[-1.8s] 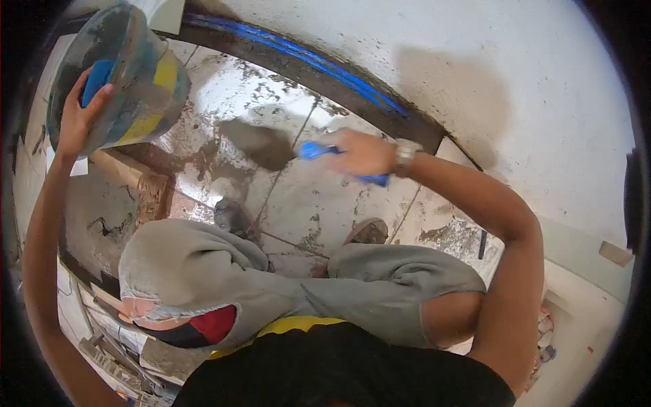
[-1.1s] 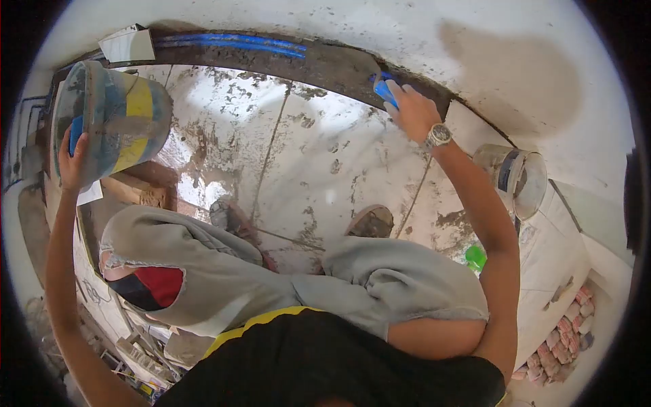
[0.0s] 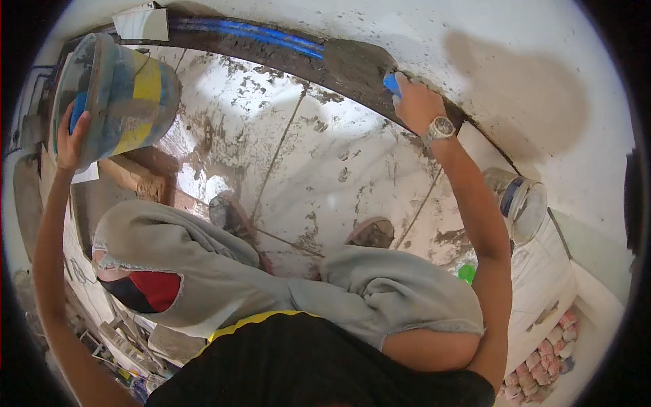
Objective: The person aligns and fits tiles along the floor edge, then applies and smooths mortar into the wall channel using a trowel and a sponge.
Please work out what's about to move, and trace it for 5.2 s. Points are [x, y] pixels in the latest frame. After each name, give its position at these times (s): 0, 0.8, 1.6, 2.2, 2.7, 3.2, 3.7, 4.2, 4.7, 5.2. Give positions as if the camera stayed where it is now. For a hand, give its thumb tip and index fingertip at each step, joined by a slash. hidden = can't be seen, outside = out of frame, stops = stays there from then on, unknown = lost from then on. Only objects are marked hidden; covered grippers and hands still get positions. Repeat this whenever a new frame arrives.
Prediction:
trowel with blue handle: [384, 77] [394, 85] [387, 122] [392, 118] [421, 139] [412, 128] [426, 149] [430, 145] [377, 80] [451, 149]
right hand: [398, 98]/[400, 80] [399, 118]/[405, 101] [385, 131]/[381, 140] [391, 124]/[388, 135] [424, 144]/[423, 157] [415, 139]/[417, 147] [428, 159]/[427, 167] [433, 156]/[440, 160] [388, 99]/[388, 93] [459, 155]/[465, 144]

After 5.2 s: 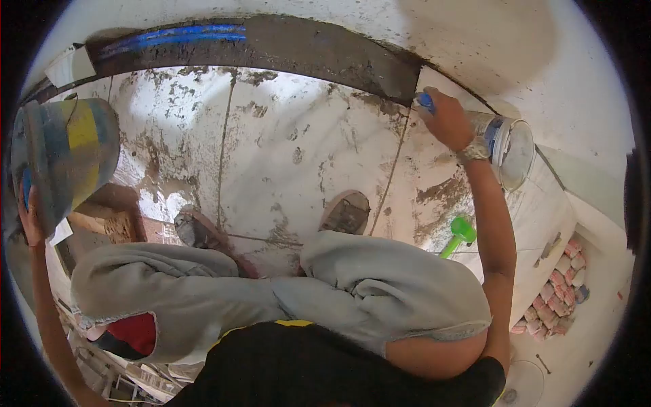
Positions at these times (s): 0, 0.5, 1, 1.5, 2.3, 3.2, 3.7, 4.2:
trowel with blue handle: [411, 100] [413, 99] [383, 98] [332, 45] [324, 48] [399, 73] [409, 72] [374, 70]
right hand: [422, 105]/[427, 91] [415, 110]/[420, 109] [390, 101]/[397, 105] [340, 55]/[345, 45] [338, 57]/[334, 44] [416, 85]/[410, 63] [422, 88]/[421, 67] [395, 83]/[384, 62]

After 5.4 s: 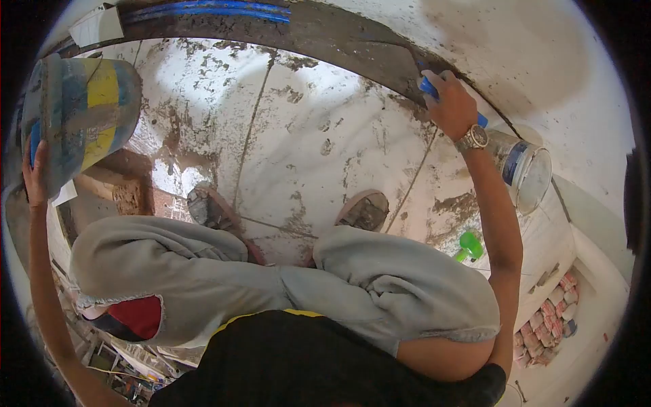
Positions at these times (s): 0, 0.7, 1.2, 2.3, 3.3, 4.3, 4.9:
trowel with blue handle: [417, 77] [365, 55] [410, 101] [368, 43] [356, 42] [387, 53] [364, 44]
right hand: [430, 97]/[430, 74] [381, 62]/[385, 52] [411, 109]/[415, 110] [377, 60]/[378, 40] [375, 60]/[367, 36] [396, 67]/[396, 53] [379, 56]/[379, 41]

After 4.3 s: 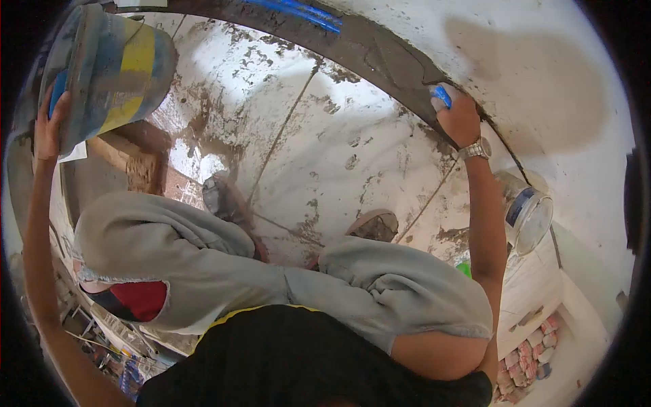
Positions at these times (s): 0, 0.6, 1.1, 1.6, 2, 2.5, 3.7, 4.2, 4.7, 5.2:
trowel with blue handle: [427, 85] [409, 72] [449, 97] [462, 106] [478, 117] [499, 139] [483, 138] [438, 99] [451, 118] [463, 173]
right hand: [433, 101]/[435, 87] [420, 87]/[422, 72] [459, 114]/[457, 97] [470, 125]/[471, 108] [487, 132]/[487, 120] [511, 146]/[508, 133] [494, 152]/[494, 132] [442, 120]/[452, 103] [453, 139]/[462, 125] [461, 187]/[465, 187]

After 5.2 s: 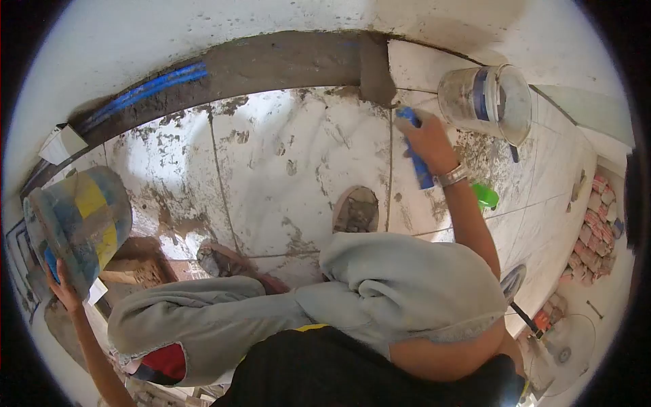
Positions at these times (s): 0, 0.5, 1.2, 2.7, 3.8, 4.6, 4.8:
trowel with blue handle: [393, 106] [350, 85] [316, 89] [336, 79] [197, 101] [145, 54] [173, 81]
right hand: [399, 121]/[406, 116] [335, 90]/[337, 93] [302, 92]/[300, 100] [320, 78]/[321, 84] [212, 133]/[216, 113] [168, 83]/[167, 65] [190, 95]/[183, 82]

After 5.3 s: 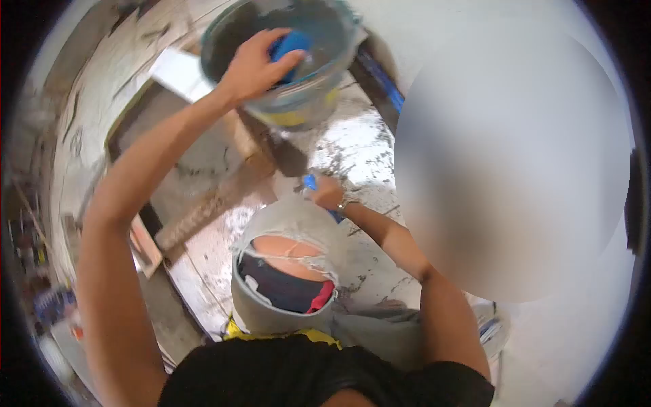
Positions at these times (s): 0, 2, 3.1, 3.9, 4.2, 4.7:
trowel with blue handle: [304, 176] [320, 193] stops
green mallet: [404, 378] [404, 378] [404, 378] [450, 369] [447, 371] [446, 356]
white cement sack: hidden [299, 392] [376, 381] [376, 381] [376, 381] [392, 384]
left hand: [299, 57]/[288, 34] [375, 101]/[376, 84] [263, 59]/[263, 43] [241, 65]/[257, 45] [254, 58]/[263, 42] [249, 60]/[258, 42]
right hand: [309, 195]/[316, 187] [324, 399]/[321, 403] [439, 369]/[439, 374] [433, 384]/[435, 384] [440, 366]/[437, 369] [403, 360]/[397, 367]

